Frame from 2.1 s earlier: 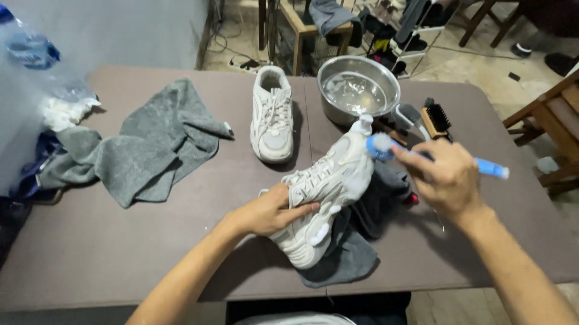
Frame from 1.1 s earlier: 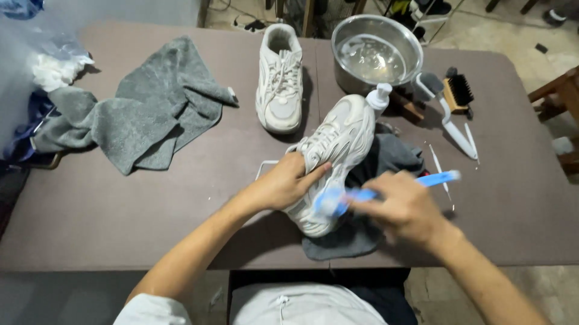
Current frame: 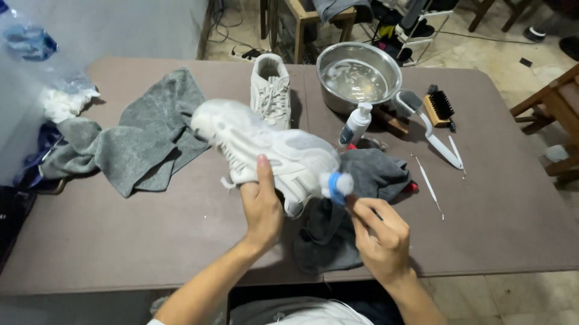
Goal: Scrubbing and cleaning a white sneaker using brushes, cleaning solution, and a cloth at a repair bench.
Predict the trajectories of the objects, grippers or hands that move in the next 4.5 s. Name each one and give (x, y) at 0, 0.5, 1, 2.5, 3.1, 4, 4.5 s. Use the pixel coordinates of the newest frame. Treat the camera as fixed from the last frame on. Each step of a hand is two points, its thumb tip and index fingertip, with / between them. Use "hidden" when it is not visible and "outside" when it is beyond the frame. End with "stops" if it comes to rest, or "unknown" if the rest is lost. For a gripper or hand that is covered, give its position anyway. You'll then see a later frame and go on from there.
white sneaker: (267, 155) (262, 171) (248, 165) (293, 206) (283, 189) (285, 183) (285, 181)
blue long-handled brush: (348, 200) (327, 205) (346, 203) (388, 161) (385, 185) (398, 192) (395, 190)
left hand: (262, 158)/(262, 140) (236, 169)/(243, 156) (254, 172)/(250, 155) (305, 174)/(289, 205) (312, 155)/(299, 182) (298, 142)/(295, 168) (302, 144)/(299, 169)
right hand: (353, 209)/(349, 206) (331, 211)/(329, 209) (329, 199)/(317, 189) (379, 170)/(358, 172) (333, 213)/(327, 215) (346, 209)/(336, 209) (340, 208)/(329, 207)

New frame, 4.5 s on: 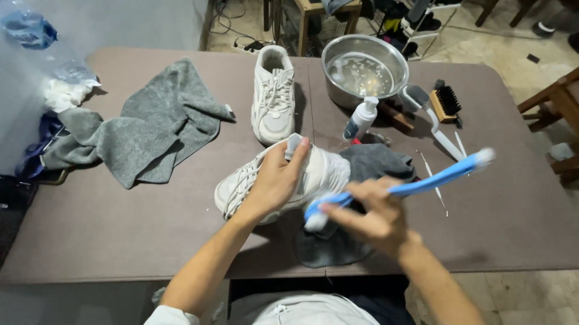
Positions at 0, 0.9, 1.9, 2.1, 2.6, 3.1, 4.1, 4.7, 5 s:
white sneaker: (288, 179) (286, 184) (293, 181) (295, 175) (283, 183) (291, 177) (291, 194) (280, 189) (278, 167)
blue long-handled brush: (400, 190) (419, 168) (445, 186) stops
dark gray cloth: (357, 185) (357, 185) (367, 197) (358, 208) (342, 179) (376, 190) (359, 174) (326, 205) (346, 200)
left hand: (305, 141)/(302, 167) (301, 144)/(300, 168) (290, 164)/(289, 191) (289, 157)/(289, 182) (321, 180)/(306, 202) (261, 122)/(284, 135) (325, 226)/(321, 228) (296, 218)/(295, 188) (319, 236)/(318, 228)
right hand: (343, 207)/(331, 205) (355, 190)/(347, 192) (400, 181)/(409, 178) (362, 224)/(404, 217) (324, 159)/(330, 141) (418, 162)/(410, 148) (360, 162)/(356, 144) (322, 209)/(324, 181) (344, 200)/(352, 176)

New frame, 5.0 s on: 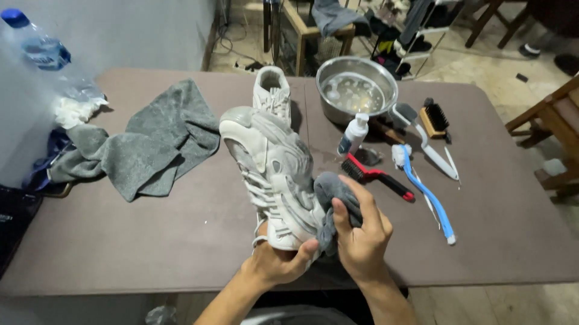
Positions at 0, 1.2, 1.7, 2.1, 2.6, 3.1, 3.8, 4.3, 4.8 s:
white sneaker: (273, 176) (276, 157) (274, 155) (292, 181) (297, 204) (301, 208) (289, 169) (268, 161) (294, 175)
dark gray cloth: (335, 206) (313, 188) (326, 214) (336, 202) (317, 167) (328, 147) (326, 203) (323, 207) (327, 203)
left hand: (311, 241)/(311, 235) (283, 201)/(292, 181) (271, 184)/(286, 169) (288, 207)/(293, 215) (291, 220)/(285, 220) (301, 226)/(287, 238) (285, 190)/(291, 196) (266, 181)/(276, 199) (289, 201)/(290, 213)
right hand: (334, 206)/(343, 184) (300, 205)/(297, 176) (308, 220)/(306, 203) (316, 182)/(332, 177) (308, 188)/(316, 150) (321, 141)/(328, 121) (313, 202)/(321, 190) (310, 211)/(313, 201) (312, 195)/(317, 185)

